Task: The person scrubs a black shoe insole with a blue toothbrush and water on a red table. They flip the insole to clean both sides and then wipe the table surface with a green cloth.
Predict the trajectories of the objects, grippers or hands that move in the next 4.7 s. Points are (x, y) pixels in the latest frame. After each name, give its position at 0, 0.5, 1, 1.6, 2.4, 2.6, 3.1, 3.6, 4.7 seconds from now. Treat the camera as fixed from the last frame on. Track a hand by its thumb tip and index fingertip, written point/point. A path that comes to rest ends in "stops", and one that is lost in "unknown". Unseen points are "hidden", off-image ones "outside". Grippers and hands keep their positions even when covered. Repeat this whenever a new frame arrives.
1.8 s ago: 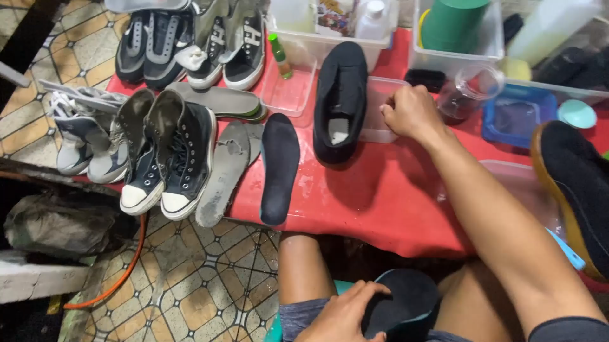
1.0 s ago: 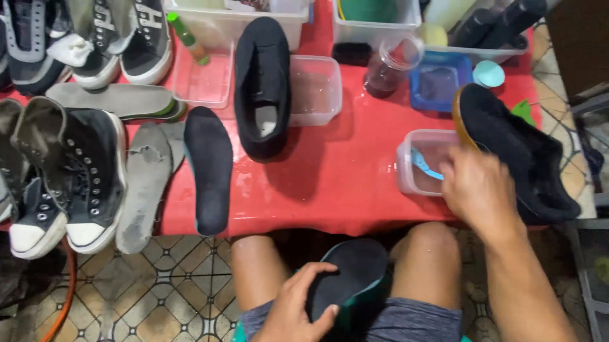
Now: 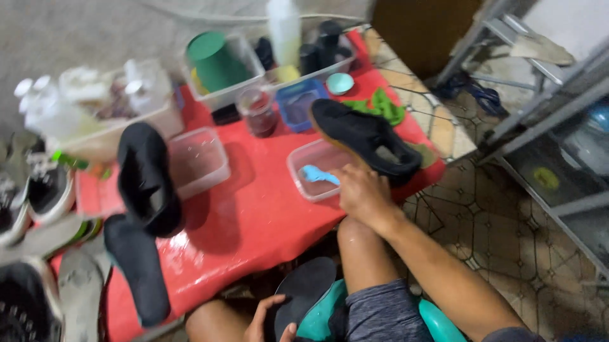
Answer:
black insole with teal edge: (303, 296) (306, 297) (310, 299) (293, 324) outside outside outside outside outside
green cloth: (379, 106) (379, 106) (400, 106) (299, 215) (246, 195) (212, 224) (257, 280) (271, 214) (190, 258)
right hand: (347, 185)/(330, 172) (415, 106)/(411, 95) (408, 105)/(412, 89) (307, 204)/(302, 191) (236, 217)/(236, 191) (198, 247)/(196, 234) (278, 292)/(261, 296) (287, 223)/(288, 197) (198, 282)/(175, 264)

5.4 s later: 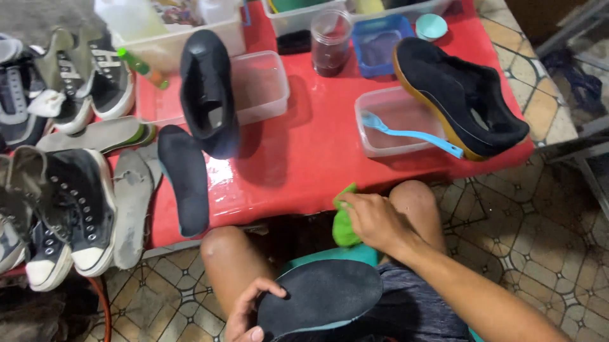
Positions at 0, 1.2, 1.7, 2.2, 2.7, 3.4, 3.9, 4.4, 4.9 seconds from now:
black insole with teal edge: (319, 296) (318, 270) (307, 260) (301, 223) (294, 213) (291, 232) (293, 236) (300, 241) (300, 242)
green cloth: (344, 219) (343, 185) (468, 219) (511, 63) (473, 57) stops
left hand: (261, 330)/(282, 293) (271, 300)/(288, 276) (272, 290)/(271, 259) (295, 262)/(283, 234) (290, 223)/(272, 202) (285, 228)/(275, 220) (287, 233)/(278, 217) (293, 238)/(284, 223) (293, 240)/(284, 228)
right hand: (347, 209)/(337, 199) (339, 199)/(350, 163) (498, 209)/(482, 195) (556, 59)/(563, 20) (419, 138)/(407, 125) (395, 162)/(381, 153) (378, 123)/(383, 131) (379, 127)/(383, 127) (379, 124)/(386, 125)

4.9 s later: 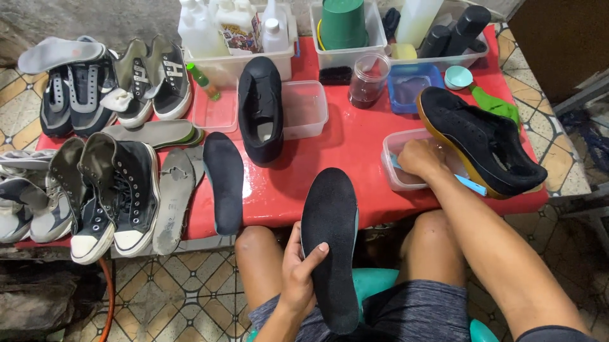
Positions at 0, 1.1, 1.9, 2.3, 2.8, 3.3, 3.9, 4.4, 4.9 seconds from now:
black insole with teal edge: (332, 247) (325, 184) (320, 183) (322, 183) (317, 192) (316, 196) stops
blue toothbrush: (447, 175) (433, 176) (426, 166) (441, 187) (370, 209) (347, 206) (338, 205) (356, 178) (356, 203)
left hand: (326, 244)/(317, 233) (329, 186)/(319, 155) (322, 199)/(319, 173) (324, 204)/(315, 180) (331, 206)/(307, 173) stops
right hand: (406, 154)/(411, 156) (436, 185)/(429, 161) (428, 169)/(416, 158) (440, 186)/(430, 167) (367, 213)/(355, 196) (352, 211)/(339, 193) (349, 202)/(337, 187) (362, 183)/(351, 164) (356, 216)/(353, 199)

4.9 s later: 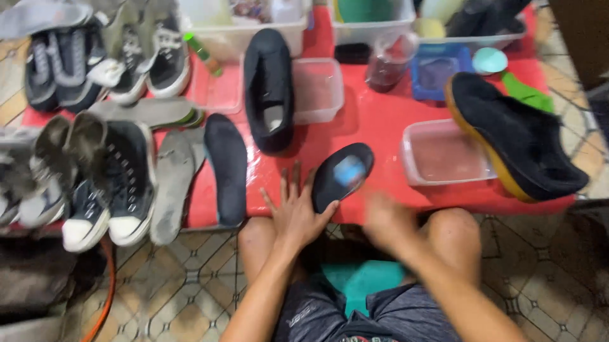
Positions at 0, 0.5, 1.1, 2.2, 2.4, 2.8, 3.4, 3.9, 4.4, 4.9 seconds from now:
blue toothbrush: (368, 198) (363, 207) (362, 201) (460, 165) (456, 166) (377, 187) (381, 186) (361, 206) (382, 185) (354, 196)
left hand: (337, 202)/(314, 168) (336, 203)/(312, 168) (338, 203)/(316, 168) (327, 206)/(326, 173) (322, 201)/(320, 164) (339, 188)/(325, 159) (337, 189)/(324, 158) (338, 192)/(321, 156) (340, 193)/(312, 158) (339, 195)/(312, 161)
right hand: (368, 211)/(364, 192) (372, 219)/(364, 202) (369, 214)/(360, 193) (459, 168)/(446, 149) (453, 177)/(444, 148) (376, 203)/(369, 176) (376, 203)/(373, 179) (362, 214)/(358, 198) (381, 198)/(371, 170) (358, 204)/(341, 177)

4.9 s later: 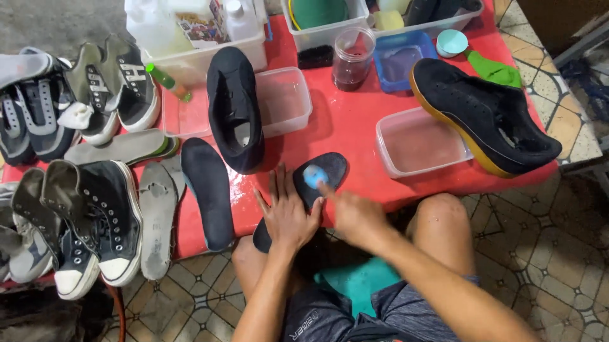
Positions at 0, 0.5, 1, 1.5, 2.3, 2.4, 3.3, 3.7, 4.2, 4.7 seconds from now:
blue toothbrush: (337, 199) (336, 175) (347, 195) (357, 194) (355, 203) (366, 180) (336, 201) (340, 180) (340, 194) (354, 199)
right hand: (342, 207)/(322, 182) (340, 190)/(324, 164) (347, 204)/(336, 189) (354, 204)/(350, 194) (356, 207)/(342, 191) (359, 193)/(353, 176) (336, 205)/(322, 189) (338, 187)/(322, 167) (341, 199)/(336, 189) (355, 209)/(343, 187)

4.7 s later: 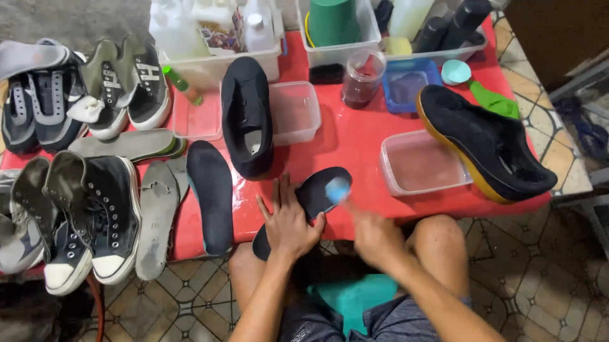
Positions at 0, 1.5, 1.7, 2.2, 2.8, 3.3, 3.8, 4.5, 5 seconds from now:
black insole with teal edge: (304, 207) (308, 206) (307, 206) (307, 205) (308, 205) (311, 210) (336, 204) (307, 185) (317, 204)
blue toothbrush: (357, 214) (362, 195) (343, 213) (364, 189) (346, 204) (447, 176) (439, 178) (379, 209) (351, 219)
left hand: (325, 215)/(298, 183) (325, 216)/(298, 180) (324, 217)/(298, 180) (325, 217)/(299, 180) (325, 216)/(300, 180) (313, 198)/(303, 188) (328, 216)/(313, 208) (322, 221)/(322, 210) (315, 231)/(290, 203)
right hand: (357, 223)/(348, 200) (361, 211)/(347, 182) (349, 224)/(336, 202) (356, 204)/(352, 186) (345, 216)/(334, 187) (446, 199)/(441, 163) (442, 180)/(437, 172) (384, 218)/(370, 195) (357, 227)/(335, 208)

